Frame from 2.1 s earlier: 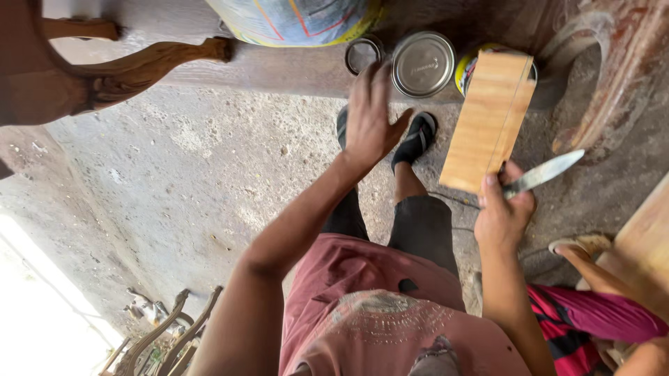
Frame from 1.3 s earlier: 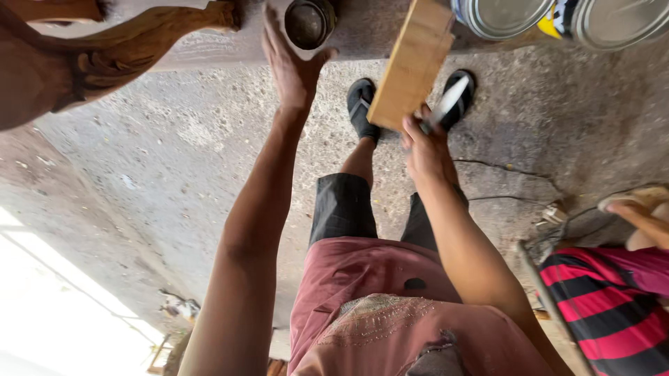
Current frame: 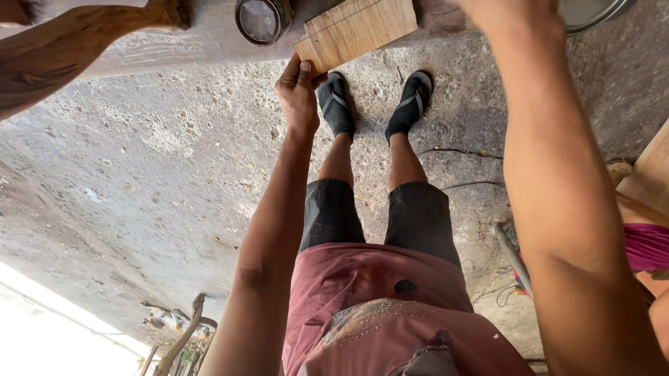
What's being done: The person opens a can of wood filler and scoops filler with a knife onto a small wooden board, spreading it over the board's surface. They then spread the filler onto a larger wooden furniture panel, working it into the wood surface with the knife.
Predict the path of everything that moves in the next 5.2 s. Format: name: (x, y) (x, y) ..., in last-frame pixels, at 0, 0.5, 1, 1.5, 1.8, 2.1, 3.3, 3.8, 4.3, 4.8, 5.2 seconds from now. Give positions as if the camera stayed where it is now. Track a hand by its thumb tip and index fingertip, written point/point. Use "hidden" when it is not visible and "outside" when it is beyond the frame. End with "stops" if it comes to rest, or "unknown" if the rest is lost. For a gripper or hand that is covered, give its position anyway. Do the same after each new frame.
small wooden board: (358, 29) (424, 2) (424, 2) (424, 2) (424, 2) (424, 2) (412, 14) (410, 9) (443, 8) stops
metal knife: hidden (542, 46) (592, 84) (561, 29) (540, 112) (512, 93) (504, 44) (536, 50) (559, 79) (537, 82) (473, 72)
yellow and black epoxy can: (591, 17) (591, 17) (574, 11) (561, 6) (553, 4) (553, 4) (553, 4) (553, 4) outside (447, 85) (390, 62)
left hand: (306, 57)/(306, 42) (383, 64)/(364, 16) unknown

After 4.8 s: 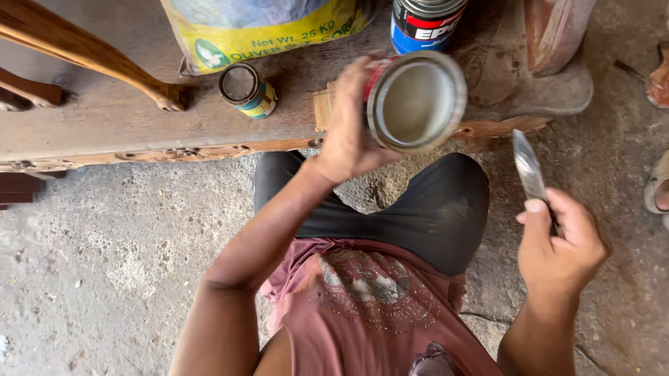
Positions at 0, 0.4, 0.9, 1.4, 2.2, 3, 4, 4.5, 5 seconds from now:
metal knife: (531, 175) (450, 145) (413, 129) (418, 128) (412, 140) (413, 149) (428, 150) (442, 114) (425, 82)
yellow and black epoxy can: (412, 102) (353, 100) (362, 119) (365, 121) (363, 129) (360, 125) (362, 125) (359, 115) (354, 97)
left hand: (412, 149)/(372, 66) (368, 139)/(318, 68) (377, 153)/(348, 88) (377, 153)/(360, 92) (364, 158)/(366, 109) (363, 157)/(359, 108) (369, 157)/(358, 97) (375, 148)/(339, 80) (370, 129)/(324, 62)
right hand: (536, 204)/(542, 198) (469, 165)/(474, 149) (445, 137)/(437, 127) (432, 141)/(429, 130) (428, 132)/(418, 136) (437, 130)/(428, 136) (441, 148)/(444, 144) (460, 123)/(459, 115) (454, 107)/(445, 82)

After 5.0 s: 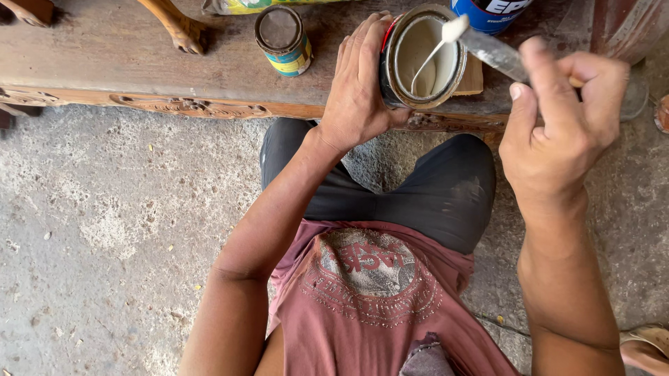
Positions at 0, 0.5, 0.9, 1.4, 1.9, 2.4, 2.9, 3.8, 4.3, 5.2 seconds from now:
metal knife: (500, 55) (476, 64) (494, 25) (477, 85) (481, 96) (485, 91) (477, 94) (445, 124) (440, 132) (574, 47)
yellow and black epoxy can: (420, 60) (415, 57) (416, 55) (383, 62) (382, 63) (374, 59) (367, 62) (417, 95) (420, 94) (414, 68)
left hand: (409, 103)/(383, 18) (406, 100)/(375, 19) (406, 100)/(374, 19) (402, 100)/(339, 33) (402, 103)/(337, 35) (396, 105)/(333, 33) (391, 106)/(329, 39) (407, 125)/(406, 75) (401, 124)/(408, 76) (403, 111)/(367, 33)
right hand: (521, 88)/(527, 58) (512, 81)/(498, 53) (544, 72)/(531, 45) (507, 108)/(499, 95) (516, 114)/(503, 108) (507, 108)/(500, 99) (494, 116)/(491, 102) (450, 132)/(444, 123) (462, 127)/(449, 126) (579, 74)/(581, 63)

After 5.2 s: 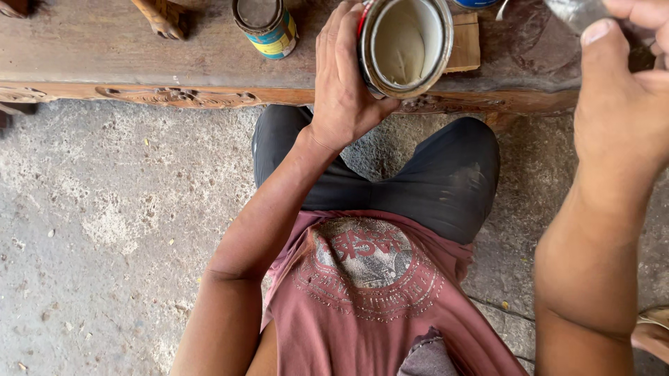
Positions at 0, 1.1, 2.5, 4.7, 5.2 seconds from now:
metal knife: (577, 13) (471, 59) (581, 111) (543, 122) (553, 136)
yellow and black epoxy can: (405, 46) (376, 37) outside stops
left hand: (395, 94)/(351, 9) (392, 74)/(325, 7) outside unknown
right hand: (583, 43)/(585, 30) (500, 88)/(491, 68) (573, 138)/(584, 121) (540, 148)/(551, 128) (549, 162)/(561, 146)

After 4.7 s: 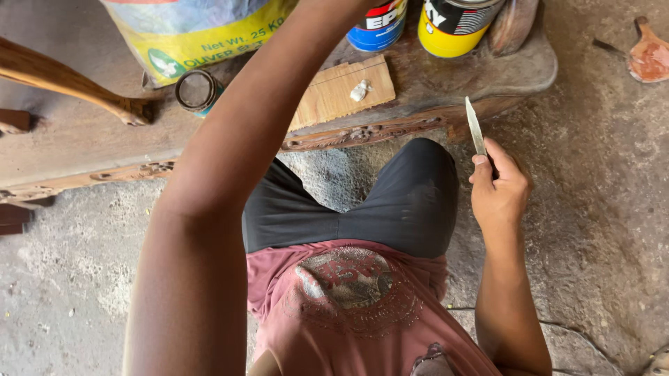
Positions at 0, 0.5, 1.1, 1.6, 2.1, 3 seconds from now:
metal knife: (477, 134) (492, 144) (485, 136) (430, 1) (435, 2) (443, 3)
blue epoxy can: (378, 25) (378, 25) outside outside (343, 13) (349, 10)
right hand: (481, 158)/(486, 138) (496, 168)/(502, 152) (488, 159)/(500, 137) (480, 32)/(468, 8) (432, 7)/outside (482, 2)/outside

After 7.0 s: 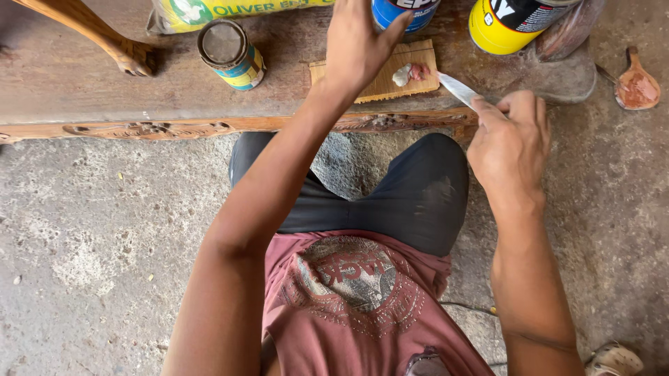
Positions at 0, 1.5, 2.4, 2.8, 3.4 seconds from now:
metal knife: (462, 92) (460, 21) (506, 25) (512, 28) (491, 25)
blue epoxy can: (406, 13) outside stops
left hand: (408, 15)/outside outside unknown
right hand: (485, 121)/(477, 106) (479, 50)/(483, 47) (508, 55)/(508, 53) (513, 57)/(512, 55) (494, 52)/(502, 44)

